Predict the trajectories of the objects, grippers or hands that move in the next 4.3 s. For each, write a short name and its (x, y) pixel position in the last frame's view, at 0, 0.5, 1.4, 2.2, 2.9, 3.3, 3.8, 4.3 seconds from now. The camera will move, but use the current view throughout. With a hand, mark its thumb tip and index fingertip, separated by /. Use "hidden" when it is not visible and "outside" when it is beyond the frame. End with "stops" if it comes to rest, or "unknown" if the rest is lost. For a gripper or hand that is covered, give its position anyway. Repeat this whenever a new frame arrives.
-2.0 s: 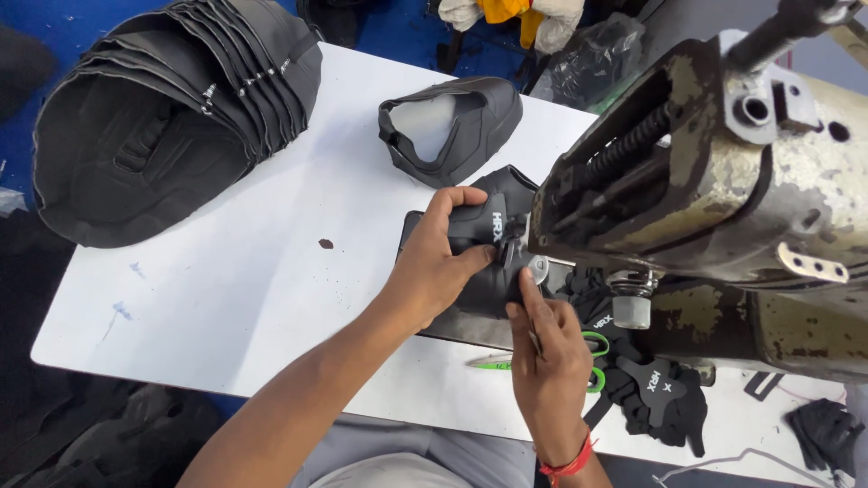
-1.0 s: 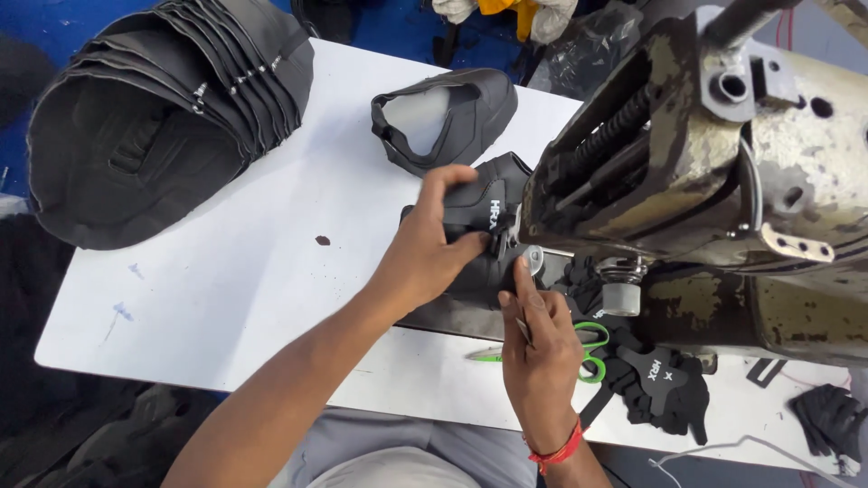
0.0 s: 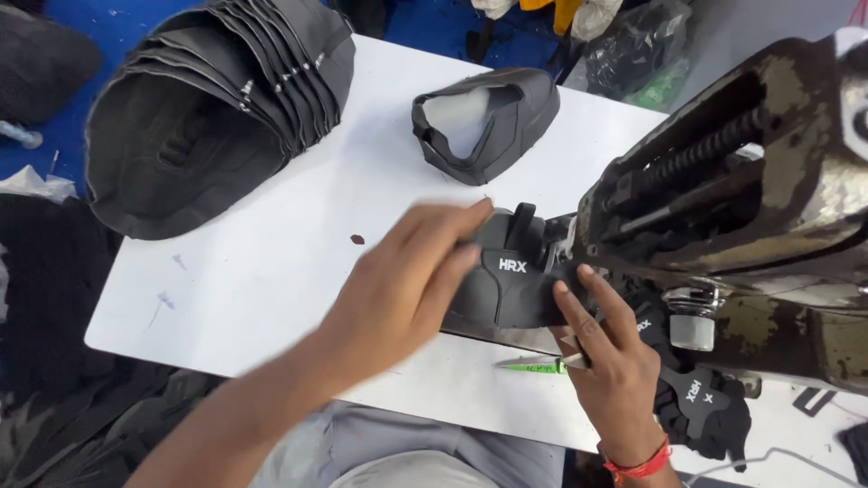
black shoe upper with HRX logo: (513, 278) (519, 293) (520, 283) (526, 280) (519, 256) (521, 241) (520, 231) (518, 226)
small green-handled thread snips: (575, 358) (570, 360) hidden hidden hidden hidden hidden (517, 403)
left hand: (475, 260)/(484, 213) (518, 296)/(517, 237) (520, 291)/(526, 232) (519, 284)/(509, 218) (540, 237)/(567, 200) (546, 224)/(574, 183) (583, 195)/(568, 182) (509, 156)/(526, 172)
right hand: (555, 330)/(557, 286) (559, 327)/(556, 286) (584, 303)/(565, 259) (585, 293)/(565, 252) (589, 293)/(583, 264) (595, 290)/(588, 262) (567, 348)/(570, 331) (520, 418)/(509, 374)

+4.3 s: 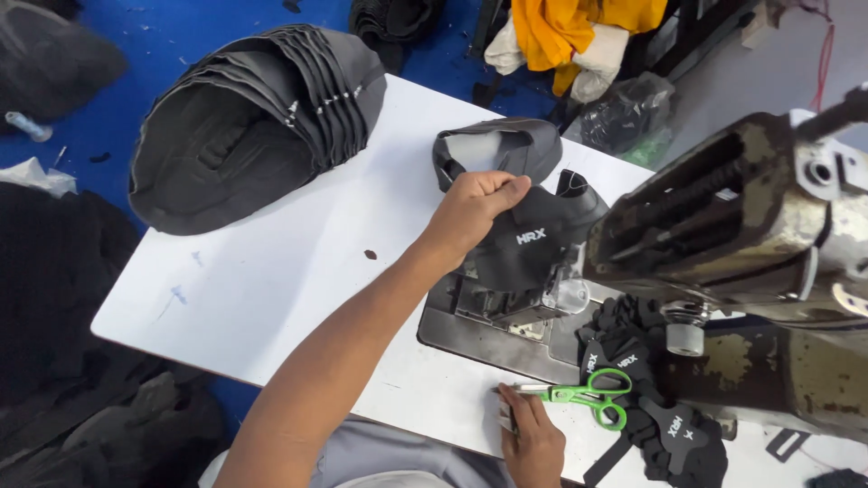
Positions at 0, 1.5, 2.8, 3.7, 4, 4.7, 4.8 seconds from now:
small green-handled thread snips: (507, 413) (512, 417) (521, 412) hidden hidden (670, 372) (651, 382)
left hand: (527, 178)/(538, 195) (371, 285)/(371, 294) (378, 295)/(376, 307) (379, 306)/(374, 318) (379, 303)/(374, 316) (202, 168)/(133, 126) (216, 185)/(144, 141)
right hand: (508, 430)/(503, 385) (510, 427)/(508, 390) (522, 418)/(516, 382) (653, 287)/(659, 280) (646, 288)/(653, 282) (636, 351)/(635, 344) (614, 364)/(616, 352)

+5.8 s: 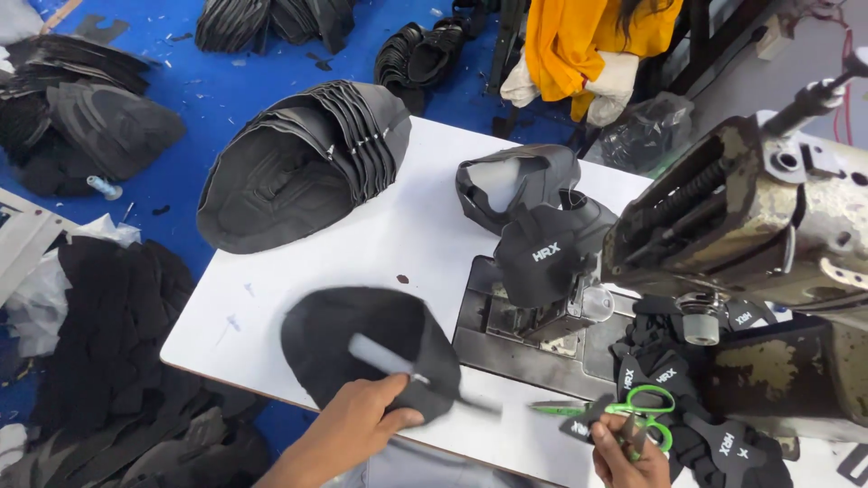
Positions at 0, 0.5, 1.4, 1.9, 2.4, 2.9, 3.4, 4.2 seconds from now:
black shoe upper: (369, 352) (569, 425) (602, 411) (604, 421) (585, 423) (574, 424) (570, 416) (559, 365)
black HRX patch with strap: (587, 420) (646, 430) (580, 440) (583, 440) (577, 424) (566, 425) (562, 419) (550, 360)
small green-handled thread snips: (633, 436) (719, 414) (655, 482) (649, 481) (680, 412) (652, 404) (637, 396) (627, 337)
left hand: (421, 418)/(398, 398) (555, 404)/(552, 377) (572, 409)/(574, 377) (598, 419)/(582, 398) (585, 392)/(574, 378) (581, 394)/(567, 378) (571, 387)/(560, 376) (556, 323)/(543, 324)
right hand: (601, 435)/(600, 428) (666, 416)/(669, 414) (600, 440)/(613, 426) (601, 442)/(614, 432) (653, 382)/(654, 351) (591, 420)/(623, 385) (576, 404)/(620, 374) (569, 354)/(609, 325)

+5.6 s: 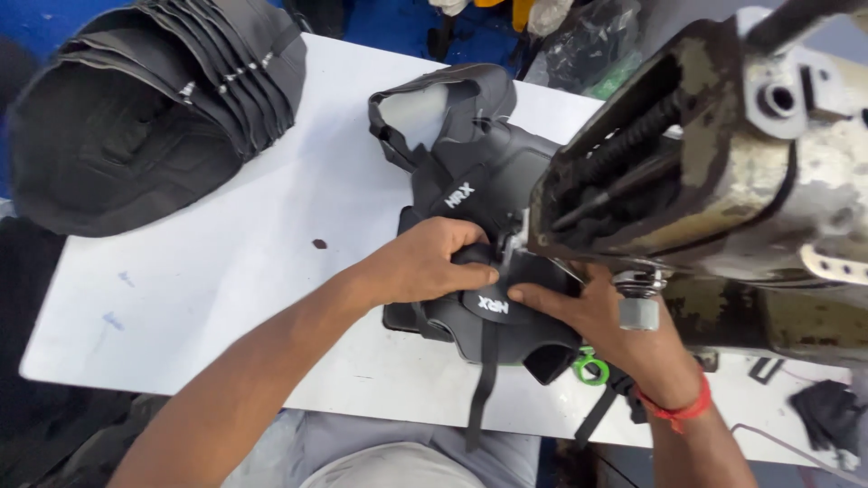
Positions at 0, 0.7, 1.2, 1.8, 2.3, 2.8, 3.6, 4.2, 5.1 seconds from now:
black shoe upper: (505, 314) (506, 304) (504, 308) (506, 305) (498, 299) (502, 293) (501, 282) (499, 277) (493, 277)
black HRX patch with strap: (494, 304) (499, 288) (493, 288) (493, 273) (487, 250) (485, 244) (481, 234) (475, 236) (474, 238)
left hand: (491, 276)/(489, 263) (461, 306)/(451, 242) (492, 302)/(467, 255) (495, 284)/(476, 230) (491, 263)/(495, 222) (489, 268)/(487, 217) (491, 254)/(476, 208) (484, 253)/(457, 215) (451, 198)/(444, 190)
right hand: (517, 299)/(539, 251) (543, 299)/(534, 276) (542, 300)/(521, 276) (523, 293)/(542, 278) (514, 279)/(562, 254) (527, 295)/(558, 264) (549, 266)/(555, 248) (582, 241)/(562, 219) (616, 268)/(611, 250)

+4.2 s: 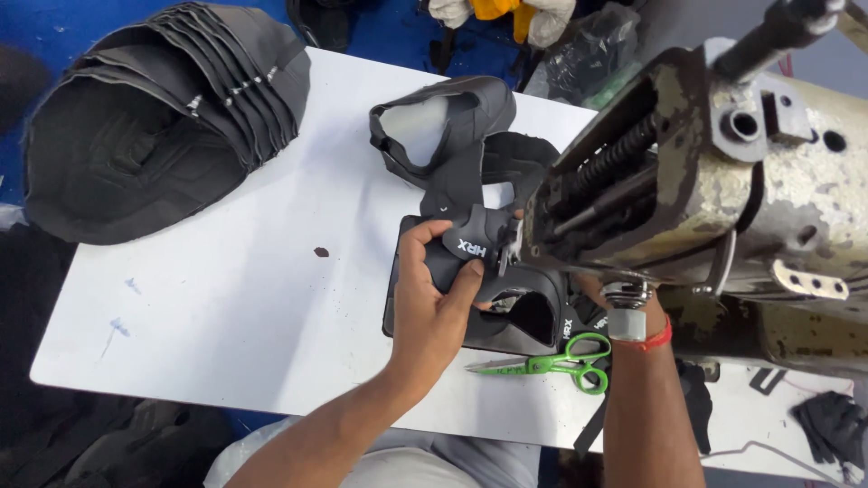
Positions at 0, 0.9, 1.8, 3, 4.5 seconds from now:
black shoe upper with HRX logo: (486, 174) (486, 174) (431, 219) (382, 186) (427, 82)
black shoe upper: (495, 287) (490, 287) (482, 340) (482, 340) (513, 331)
black HRX patch with strap: (472, 247) (472, 248) (491, 297) hidden (508, 312)
left hand: (478, 265)/(452, 227) (446, 212)/(439, 204) (418, 312)/(400, 317) (395, 289)/(377, 284) (500, 363)/(481, 284)
right hand: (577, 254)/(557, 231) (611, 280)/(606, 262) (623, 355)/(624, 342) (430, 281)/(455, 277) (595, 313)/(597, 314)

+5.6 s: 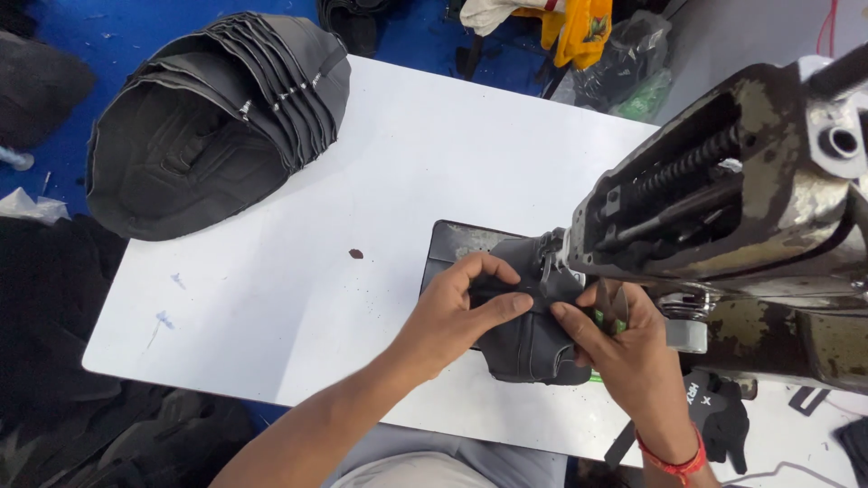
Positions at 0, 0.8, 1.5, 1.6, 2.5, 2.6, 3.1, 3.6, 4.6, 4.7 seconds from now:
black HRX patch with strap: (532, 298) (530, 301) (532, 302) (531, 302) (528, 302) (528, 303) (531, 302) (521, 295) (526, 282) (526, 282)
small green-handled thread snips: (610, 309) (610, 306) (630, 312) (629, 311) (645, 316) (642, 314) (630, 309) (611, 323) (617, 302) (616, 303)
left hand: (522, 297)/(514, 287) (529, 303)/(522, 285) (531, 304)/(519, 286) (529, 304)/(520, 283) (527, 306)/(519, 280) (526, 307)/(517, 283) (529, 307)/(519, 283) (517, 300)/(515, 270) (527, 282)/(517, 252) (526, 280)/(517, 251)
right hand: (563, 309)/(579, 310) (562, 306)/(576, 310) (576, 312)/(572, 301) (577, 311)/(570, 302) (613, 298)/(589, 292) (623, 292)/(604, 288) (576, 307)/(584, 295) (557, 315)/(571, 282) (568, 289)/(561, 294) (568, 289)/(561, 293)

